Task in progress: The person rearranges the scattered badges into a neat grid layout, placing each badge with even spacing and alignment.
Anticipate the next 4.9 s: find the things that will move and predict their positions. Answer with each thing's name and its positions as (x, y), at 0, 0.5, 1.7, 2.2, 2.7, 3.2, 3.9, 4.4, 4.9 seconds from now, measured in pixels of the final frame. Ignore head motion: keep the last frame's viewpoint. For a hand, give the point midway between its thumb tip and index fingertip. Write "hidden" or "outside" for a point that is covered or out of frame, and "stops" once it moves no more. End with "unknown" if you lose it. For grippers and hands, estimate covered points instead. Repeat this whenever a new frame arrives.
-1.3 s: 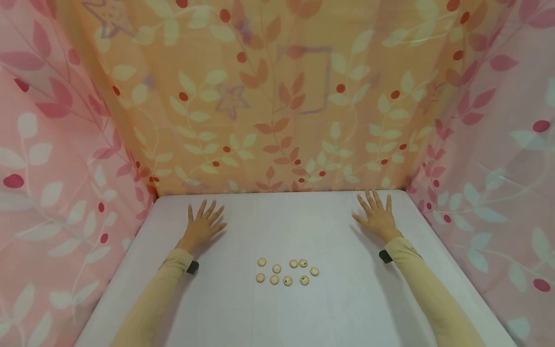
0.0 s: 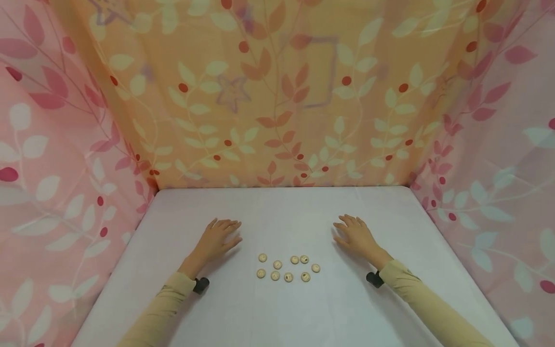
round gold badge: (316, 268) (316, 268) (315, 269) (316, 268) (319, 265) (329, 253) (335, 238) (331, 230) (326, 223)
left hand: (238, 233) (246, 249) (260, 278) stops
right hand: (334, 232) (325, 246) (314, 273) (314, 272) (317, 267) (328, 255) (334, 240) (331, 231) (327, 224)

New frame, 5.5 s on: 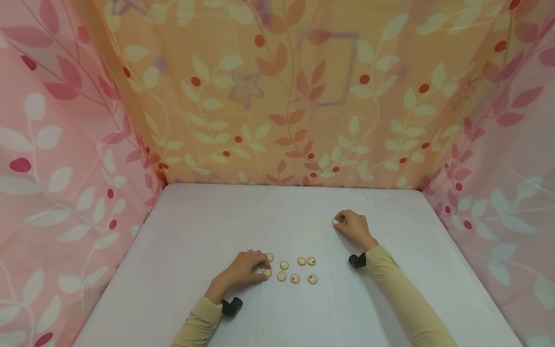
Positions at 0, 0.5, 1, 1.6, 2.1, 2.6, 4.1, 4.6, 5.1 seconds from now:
round gold badge with dark mark: (311, 260) (311, 260) (311, 260) (311, 260) (311, 260) (311, 260) (319, 258) (329, 252) (339, 244)
right hand: (335, 223) (335, 227) (335, 236) (329, 247) (321, 256) (312, 264) (317, 260) (328, 254) (339, 246)

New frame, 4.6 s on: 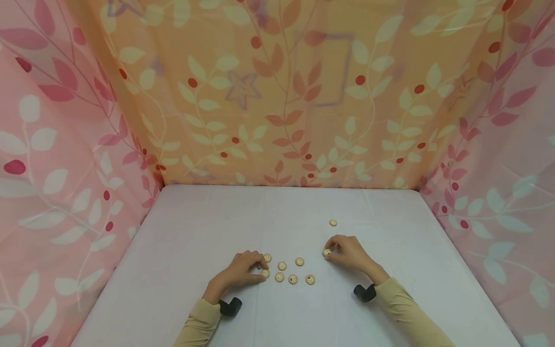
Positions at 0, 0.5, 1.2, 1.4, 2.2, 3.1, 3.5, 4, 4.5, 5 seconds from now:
round gold badge with dark mark: (327, 253) (337, 245) (348, 233) (349, 229) (350, 223) stops
right hand: (326, 255) (336, 246) (347, 234) (349, 230) (350, 224) (351, 225) (350, 229) (344, 236) (331, 245) (319, 258)

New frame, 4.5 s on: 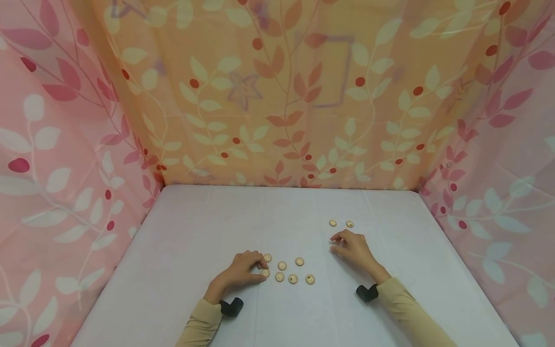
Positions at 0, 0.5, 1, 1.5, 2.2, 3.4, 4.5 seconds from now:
round gold badge with dark mark: (310, 280) (310, 280) (310, 280) (310, 280) (310, 279) (324, 258) (353, 239)
right hand: (331, 245) (319, 258) (309, 269) (307, 278) (309, 283) (323, 262) (353, 241)

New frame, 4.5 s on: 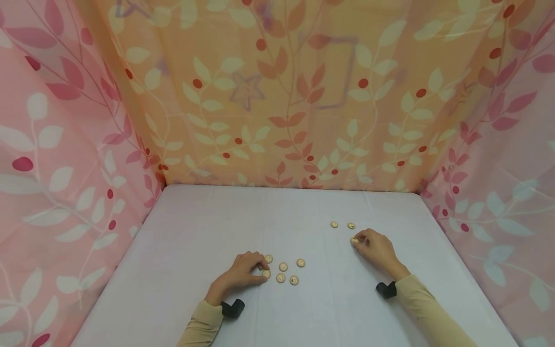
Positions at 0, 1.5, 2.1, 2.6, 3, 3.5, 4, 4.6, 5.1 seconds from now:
round gold badge with dark mark: (355, 241) (368, 226) stops
right hand: (354, 243) (368, 228) (368, 226) (361, 229) (349, 233) (332, 240) (317, 249) (304, 259) (299, 264)

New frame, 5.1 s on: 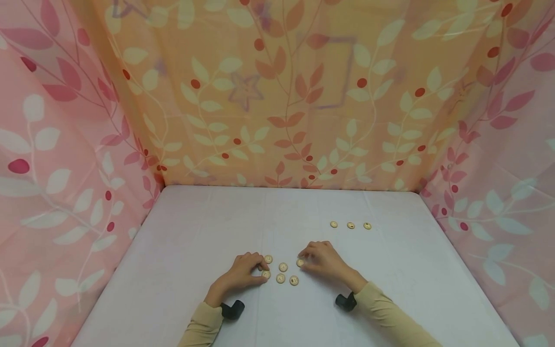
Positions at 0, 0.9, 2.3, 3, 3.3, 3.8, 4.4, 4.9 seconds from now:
round gold badge: (300, 262) (300, 262) (311, 258) (324, 247) (329, 243) (335, 239) stops
right hand: (299, 264) (297, 265) (309, 261) (322, 249) (327, 245) (333, 241) stops

